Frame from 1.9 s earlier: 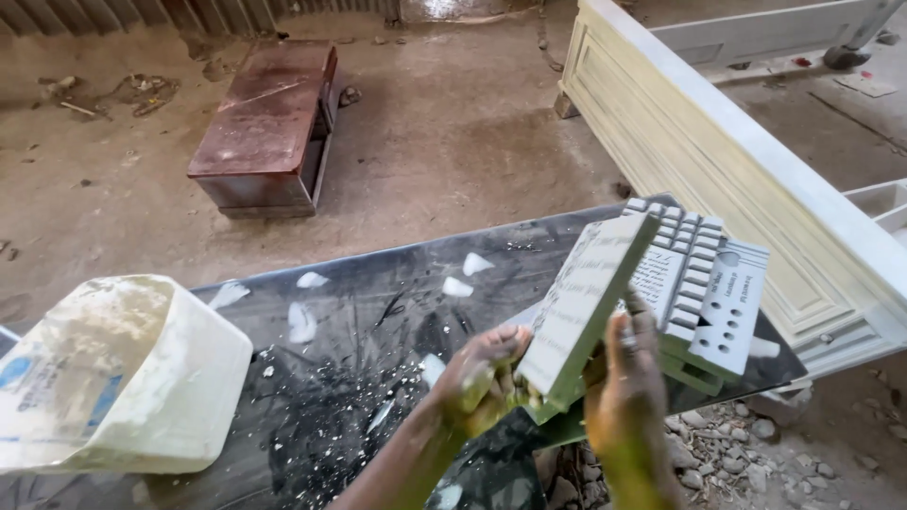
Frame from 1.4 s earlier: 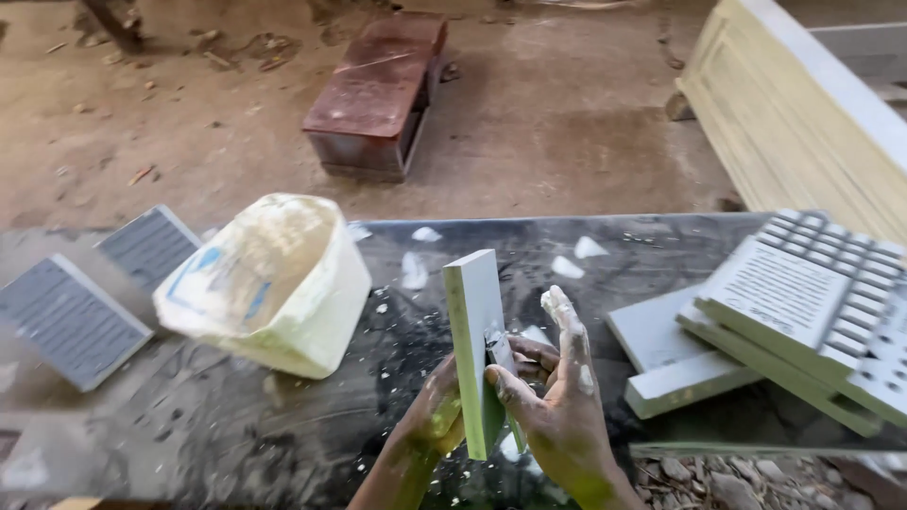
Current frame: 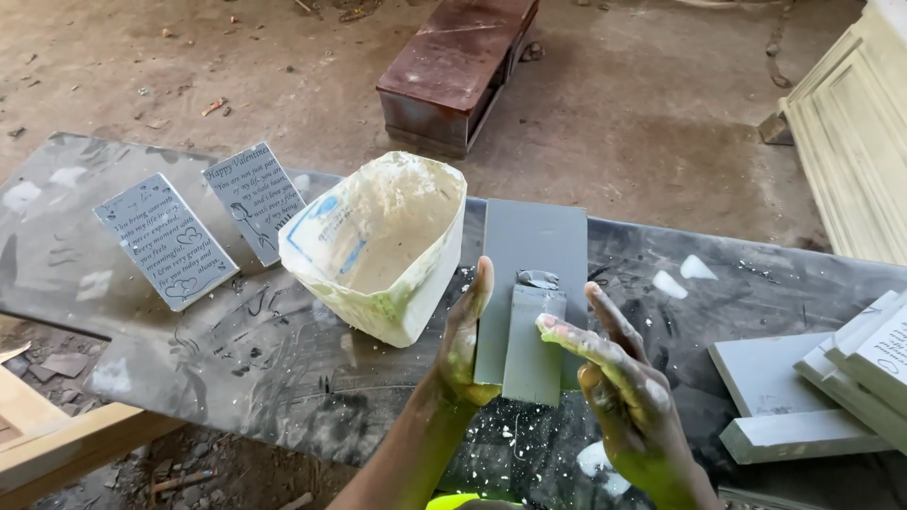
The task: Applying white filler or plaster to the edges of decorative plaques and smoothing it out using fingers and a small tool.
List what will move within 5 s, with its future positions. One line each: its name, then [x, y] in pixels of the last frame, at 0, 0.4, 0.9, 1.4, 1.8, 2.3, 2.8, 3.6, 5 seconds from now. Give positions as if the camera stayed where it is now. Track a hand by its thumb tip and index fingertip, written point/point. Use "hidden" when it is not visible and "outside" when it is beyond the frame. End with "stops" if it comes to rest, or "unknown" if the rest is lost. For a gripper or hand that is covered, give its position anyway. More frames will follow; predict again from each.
grey decorative plaque with hinged stand: [533, 295] [536, 285] [541, 293] [555, 308] [532, 288] [507, 280] [493, 275] [452, 286] [520, 403]
white cut plastic filler container: [380, 248] [380, 248] [380, 248] [380, 248] [380, 248] [380, 248] [380, 248] [380, 248] [466, 282]
left hand: [477, 262]/[557, 294] [476, 249]/[578, 260] [477, 265]/[553, 313] [503, 380]/[495, 258] [468, 251]/[568, 284] [443, 249]/[551, 257] [488, 324]/[429, 258] [412, 313]/[413, 334] [515, 488]/[488, 361]
right hand: [587, 375]/[577, 333] [622, 417]/[580, 377] [567, 391]/[546, 342] [602, 373]/[591, 326] [598, 411]/[565, 359] [548, 465]/[509, 418] [531, 404]/[499, 365] [555, 404]/[531, 364] [455, 299]/[464, 318]

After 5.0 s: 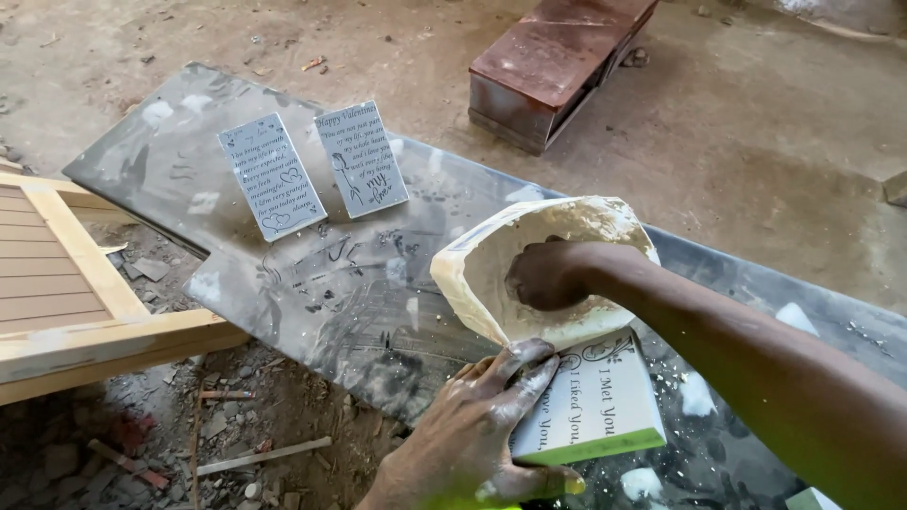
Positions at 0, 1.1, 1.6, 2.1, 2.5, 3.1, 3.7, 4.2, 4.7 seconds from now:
grey decorative plaque with hinged stand: [591, 401] [528, 295] [546, 283] [536, 282] [536, 284] [535, 282] [535, 290] [546, 298] [547, 288]
white cut plastic filler container: [546, 272] [493, 214] stops
left hand: [574, 481]/[561, 353] [480, 305]/[551, 265] [477, 284]/[563, 233] [473, 288]/[594, 278] [476, 295]/[586, 265] [468, 292]/[594, 283] [453, 291]/[579, 260] [539, 352]/[475, 312] [463, 276]/[603, 264]
right hand: [530, 286]/[533, 307] [771, 273]/[701, 232] [678, 349]/[631, 282] [596, 382]/[597, 298] [600, 389]/[591, 299] [605, 406]/[590, 317] [632, 393]/[623, 302] [613, 418]/[604, 325] [611, 434]/[572, 354]

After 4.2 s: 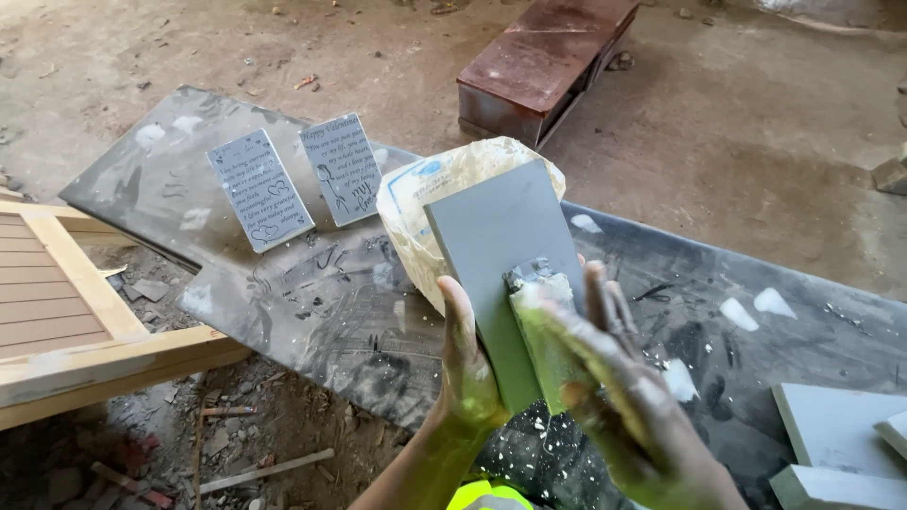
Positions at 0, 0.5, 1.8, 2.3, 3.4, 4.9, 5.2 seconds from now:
grey decorative plaque with hinged stand: [512, 283] [514, 274] [539, 287] [512, 275] [539, 285] [547, 262] [538, 247]
left hand: [510, 336]/[442, 298] [433, 267]/[565, 249] [542, 347]/[479, 268] [517, 262]/[535, 259] [568, 238]/[554, 271] [575, 224]/[570, 260] [557, 210]/[551, 249]
right hand: [571, 389]/[557, 301] [570, 405]/[533, 333] [590, 407]/[605, 308] [621, 386]/[640, 293] [622, 345]/[600, 302] [671, 386]/[648, 350] [641, 392]/[617, 356]

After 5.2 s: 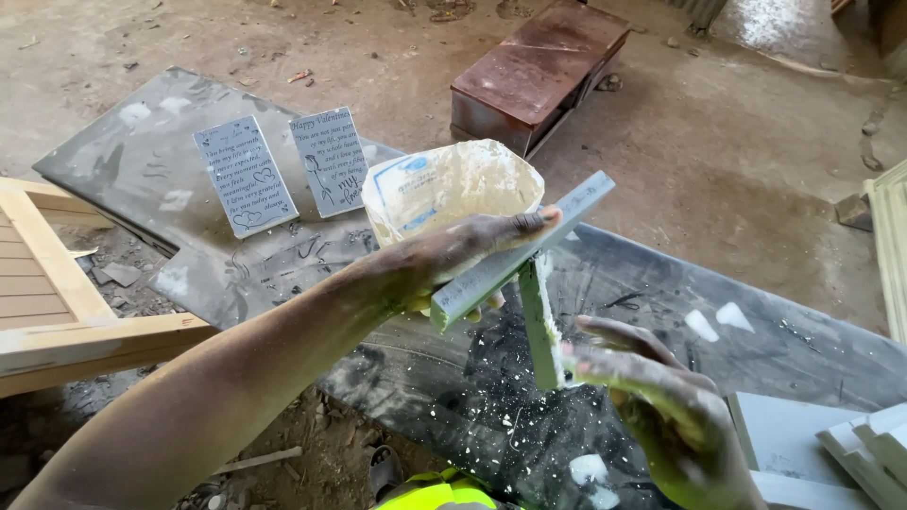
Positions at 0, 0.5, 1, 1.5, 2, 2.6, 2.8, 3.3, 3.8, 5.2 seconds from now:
grey decorative plaque with hinged stand: [523, 255] [540, 261] [505, 233] [522, 302] [522, 321] [522, 328] [535, 312] [575, 293] [608, 286] [584, 261]
left hand: [543, 219]/[535, 258] [566, 231]/[559, 241] [508, 176]/[543, 237] [508, 218]/[576, 297] [502, 236]/[582, 312] [493, 242]/[587, 319] [493, 250]/[598, 274] [518, 279]/[566, 281] [556, 268]/[587, 253] [507, 250]/[523, 224]
right hand: [613, 396]/[592, 360] [623, 353]/[595, 325] [692, 400]/[655, 375] [708, 356]/[678, 330] [689, 338]/[648, 320] [741, 377]/[699, 360] [738, 341]/[729, 311] [725, 378]/[718, 323] [712, 397]/[716, 331] [646, 355]/[648, 311]

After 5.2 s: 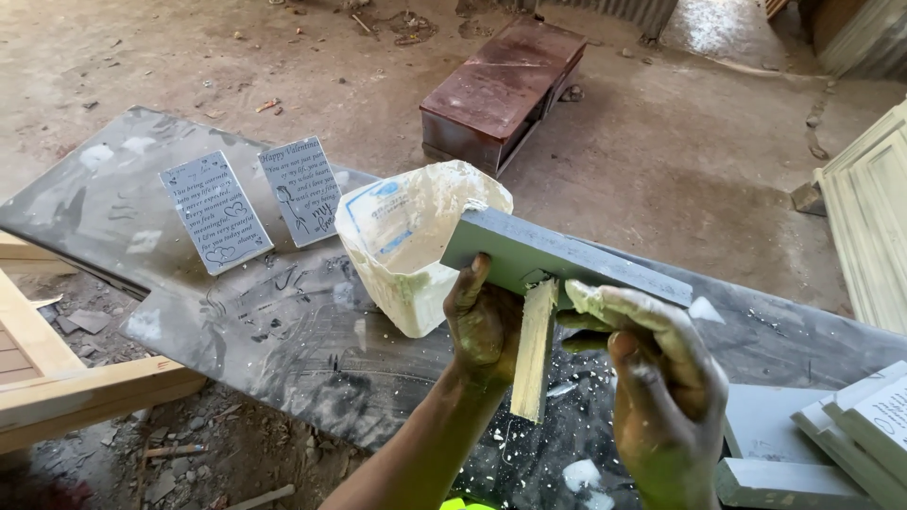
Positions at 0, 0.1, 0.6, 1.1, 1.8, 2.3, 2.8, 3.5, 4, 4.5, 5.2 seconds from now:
grey decorative plaque with hinged stand: [560, 269] [562, 272] [562, 268] [558, 254] [566, 256] [547, 241] [540, 245] [533, 246] [535, 248] [537, 239] [526, 235]
left hand: [485, 264]/[499, 238] [488, 265]/[526, 236] [488, 261]/[515, 232] [471, 319]/[468, 248] [490, 244]/[505, 209] [477, 235]/[479, 209] [535, 233]/[530, 203] [509, 198]/[500, 182] [505, 195]/[477, 226] [510, 192]/[502, 175] [491, 190]/[485, 182]
right hand: [625, 356]/[623, 313] [621, 342]/[608, 292] [608, 350]/[595, 304] [629, 420]/[613, 386] [634, 371]/[616, 306] [611, 482]/[557, 448] [683, 405]/[687, 365] [652, 407]/[651, 342] [591, 400]/[620, 346] [622, 388]/[630, 334] [603, 408]/[616, 345]

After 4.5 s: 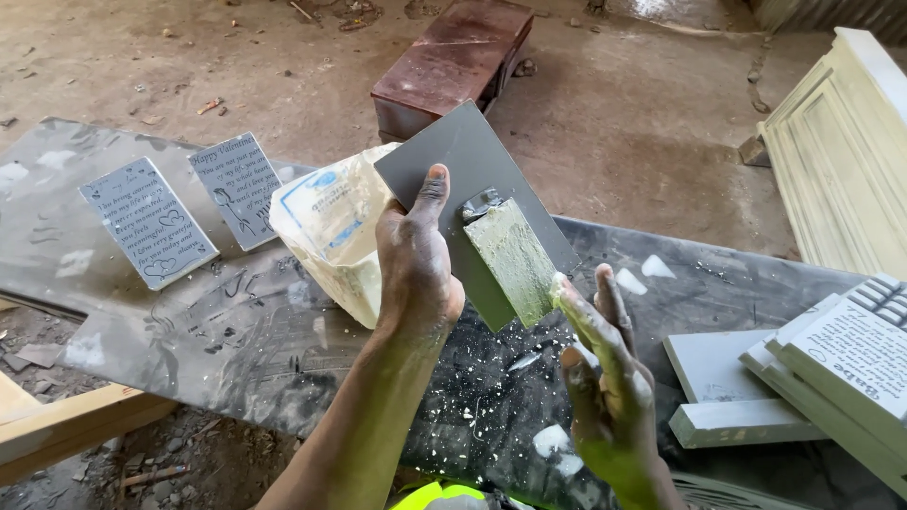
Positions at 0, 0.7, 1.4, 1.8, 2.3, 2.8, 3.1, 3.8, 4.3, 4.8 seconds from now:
grey decorative plaque with hinged stand: [476, 217] [465, 214] [463, 217] [481, 228] [430, 229] [307, 228] [177, 261] [222, 294] [240, 310] [207, 330]
left hand: [439, 171]/[434, 155] [420, 171]/[419, 163] [426, 172]/[420, 162] [449, 178]/[448, 166] [391, 178]/[398, 159] [244, 196]/[267, 185] [78, 267]/[95, 256] [138, 313]/[183, 284] [147, 327]/[192, 306] [120, 349]/[158, 330]
right hand: [568, 356]/[571, 302] [555, 378]/[563, 314] [564, 373]/[543, 333] [583, 343]/[573, 308] [529, 344]/[505, 298] [423, 334]/[382, 290] [415, 249]/[378, 214] [348, 393]/[304, 260] [351, 210]/[344, 216] [397, 299]/[407, 296]

